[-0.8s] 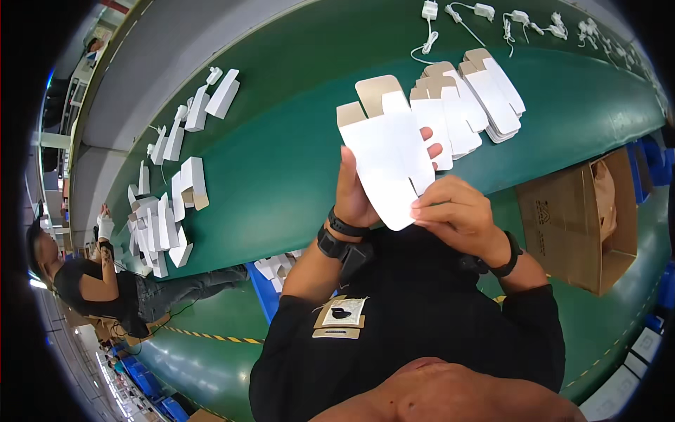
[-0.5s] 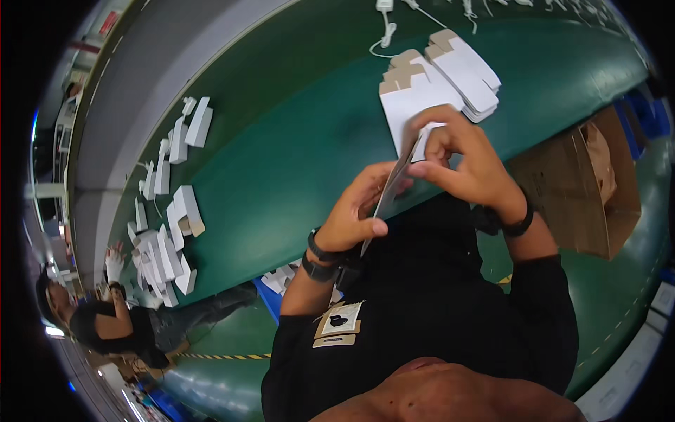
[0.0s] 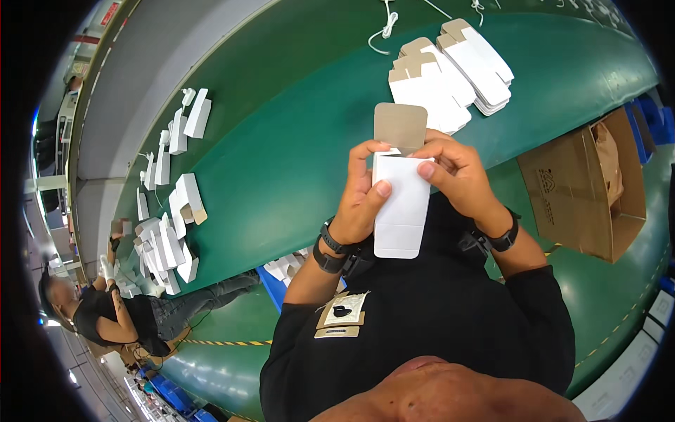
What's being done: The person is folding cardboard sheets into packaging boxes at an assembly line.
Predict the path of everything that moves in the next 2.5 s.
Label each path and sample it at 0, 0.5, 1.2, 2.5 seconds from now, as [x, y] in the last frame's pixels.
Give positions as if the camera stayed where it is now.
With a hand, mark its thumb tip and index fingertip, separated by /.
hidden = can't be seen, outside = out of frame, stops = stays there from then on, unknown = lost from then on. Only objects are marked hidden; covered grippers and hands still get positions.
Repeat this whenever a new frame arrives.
white cardboard box: [401, 192] [406, 192] [356, 254] [254, 67]
white cardboard box blank: [424, 102] [424, 102] [424, 102] [408, 182]
left hand: [392, 186]/[382, 139] [405, 196]/[359, 135] [391, 212]/[387, 171] [398, 214]/[418, 147]
right hand: [423, 171]/[413, 153] [420, 165]/[414, 156] [422, 206]/[409, 188] [441, 167]/[441, 131]

